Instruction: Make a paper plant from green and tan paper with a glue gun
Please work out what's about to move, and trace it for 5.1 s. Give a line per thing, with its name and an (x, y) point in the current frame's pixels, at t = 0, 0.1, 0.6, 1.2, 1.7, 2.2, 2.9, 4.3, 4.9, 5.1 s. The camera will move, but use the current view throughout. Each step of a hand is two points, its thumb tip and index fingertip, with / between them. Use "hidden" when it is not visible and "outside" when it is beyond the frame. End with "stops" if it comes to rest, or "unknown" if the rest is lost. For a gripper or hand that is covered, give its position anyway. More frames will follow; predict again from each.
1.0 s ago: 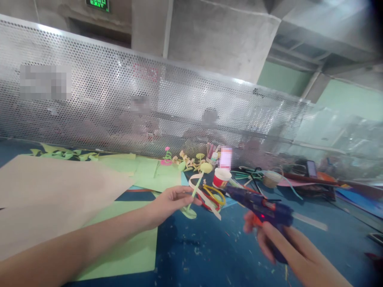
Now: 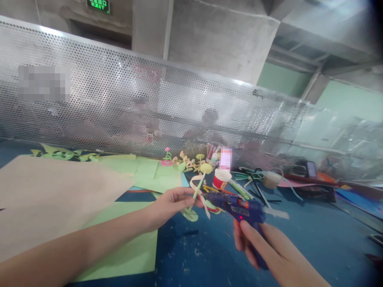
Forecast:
green paper plant stem with tan strip: (195, 195) (195, 195) (195, 195) (195, 196) (195, 195) (195, 195) (202, 197) (203, 200) (203, 206) (189, 216)
blue hot glue gun: (243, 210) (244, 210) (243, 209) (246, 211) (251, 209) (273, 231) stops
left hand: (195, 200)/(200, 196) (196, 200)/(199, 197) (195, 200)/(199, 196) (195, 200)/(200, 197) (195, 200)/(199, 197) (195, 200)/(199, 197) (199, 207)/(201, 197) (199, 210)/(199, 194) (199, 216)/(196, 211) (196, 219)/(197, 215)
right hand: (239, 223)/(237, 250) (239, 223)/(238, 250) (239, 222)/(237, 249) (239, 222)/(239, 251) (247, 219)/(242, 243) (264, 227)/(268, 221) (207, 199)/(204, 197) (214, 206)/(211, 209) (207, 226)/(198, 229) (200, 220)/(201, 226)

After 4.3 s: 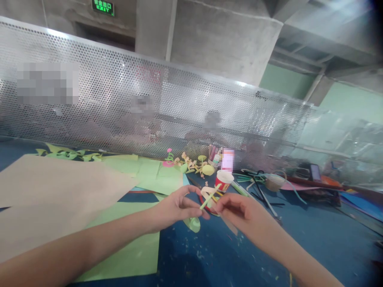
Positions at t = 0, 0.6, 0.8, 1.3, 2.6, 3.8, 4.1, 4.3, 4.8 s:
green paper plant stem with tan strip: (206, 202) (207, 208) (192, 218) (210, 221) (205, 197) (204, 196) (205, 196) (205, 196) (206, 199)
left hand: (203, 212)/(202, 196) (203, 218)/(200, 213) (200, 221)/(200, 217) (203, 228)/(196, 204) (204, 204)/(205, 194) (202, 203)/(204, 191) (202, 204)/(203, 191) stops
right hand: (218, 208)/(215, 211) (211, 229)/(202, 232) (203, 222)/(204, 228) (203, 207)/(200, 207) (211, 193)/(209, 190) (211, 191)/(212, 192) (212, 192)/(214, 192) (212, 193)/(214, 193) (209, 196)/(207, 195)

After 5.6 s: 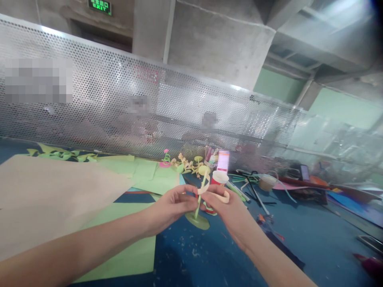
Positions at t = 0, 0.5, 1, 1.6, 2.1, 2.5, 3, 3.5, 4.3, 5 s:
green paper plant stem with tan strip: (201, 195) (197, 191) (195, 195) (190, 213) (211, 217) (196, 191) (191, 208) (190, 205) (189, 201) (189, 198)
left hand: (198, 205)/(199, 194) (196, 201)/(197, 197) (195, 201)/(195, 198) (192, 218)/(197, 214) (202, 225)/(194, 201) (195, 202)/(191, 191) (190, 204)/(190, 200) (189, 214)/(188, 215) (187, 213)/(183, 201) (188, 208)/(186, 204)
right hand: (203, 193)/(201, 195) (198, 194)/(199, 190) (212, 206)/(206, 184) (203, 221)/(199, 227) (202, 204)/(202, 206) (197, 195)/(194, 197) (196, 203)/(192, 202) (194, 207)/(193, 207) (192, 212)/(190, 213) (199, 204)/(198, 204)

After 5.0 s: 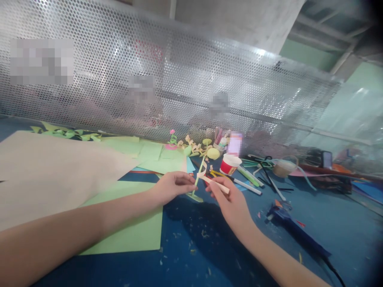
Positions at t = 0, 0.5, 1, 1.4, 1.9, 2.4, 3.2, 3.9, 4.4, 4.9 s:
green paper plant stem with tan strip: (199, 177) (199, 176) (203, 182) (193, 198) (221, 217) (208, 179) (201, 182) (199, 180) (204, 183) (201, 180)
left hand: (197, 188)/(195, 183) (196, 186)/(194, 182) (194, 187)/(194, 185) (195, 200)/(199, 194) (202, 210)/(208, 207) (202, 192)/(200, 182) (201, 195)/(199, 183) (201, 193)/(199, 182) (200, 193)/(198, 192) (200, 192)/(197, 189)
right hand: (211, 183)/(209, 184) (209, 187)/(207, 182) (201, 200)/(196, 199) (205, 202)/(202, 203) (212, 199)/(212, 202) (211, 189)/(206, 187) (203, 192)/(202, 191) (201, 193)/(200, 193) (202, 191)/(202, 194) (201, 191)/(200, 192)

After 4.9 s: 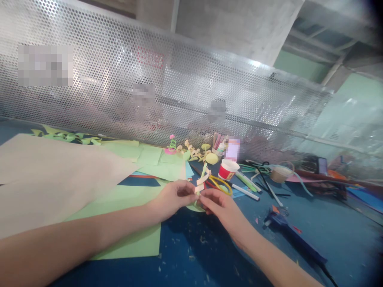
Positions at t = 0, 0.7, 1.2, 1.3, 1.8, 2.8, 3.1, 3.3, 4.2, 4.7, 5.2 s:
green paper plant stem with tan strip: (200, 185) (201, 185) (201, 184) (201, 184) (200, 181) (195, 170) (193, 170) (192, 169) (192, 170) (194, 175) (193, 174)
blue hot glue gun: (285, 226) (285, 226) (285, 226) (285, 226) (285, 226) (298, 211) (259, 194) (229, 191) (222, 190) stops
left hand: (199, 197)/(196, 194) (199, 198)/(197, 198) (199, 200)/(198, 195) (199, 200)/(198, 193) (200, 197)/(200, 193) (195, 184)/(196, 183) stops
right hand: (200, 196)/(199, 197) (200, 198)/(199, 200) (202, 196)/(199, 197) (202, 196)/(199, 195) (204, 193)/(201, 193) (297, 221)/(294, 220) (253, 199)/(245, 208) (225, 197)/(223, 212) (219, 201)/(223, 219) stops

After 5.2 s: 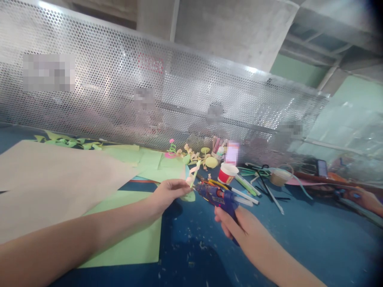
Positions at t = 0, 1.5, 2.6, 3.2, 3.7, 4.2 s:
green paper plant stem with tan strip: (192, 179) (201, 190) (200, 191) (200, 189) (199, 188) (191, 185)
blue hot glue gun: (220, 197) (274, 232) stops
left hand: (192, 189)/(192, 189) (198, 198)/(199, 193) (196, 202)/(196, 193) (195, 198)/(197, 189) (195, 198)/(197, 195) (192, 193)/(191, 189)
right hand: (219, 208)/(222, 224) (202, 197)/(199, 197) (200, 197)/(198, 195) (204, 196)/(201, 195) (203, 199)/(200, 201) (249, 201)/(265, 212)

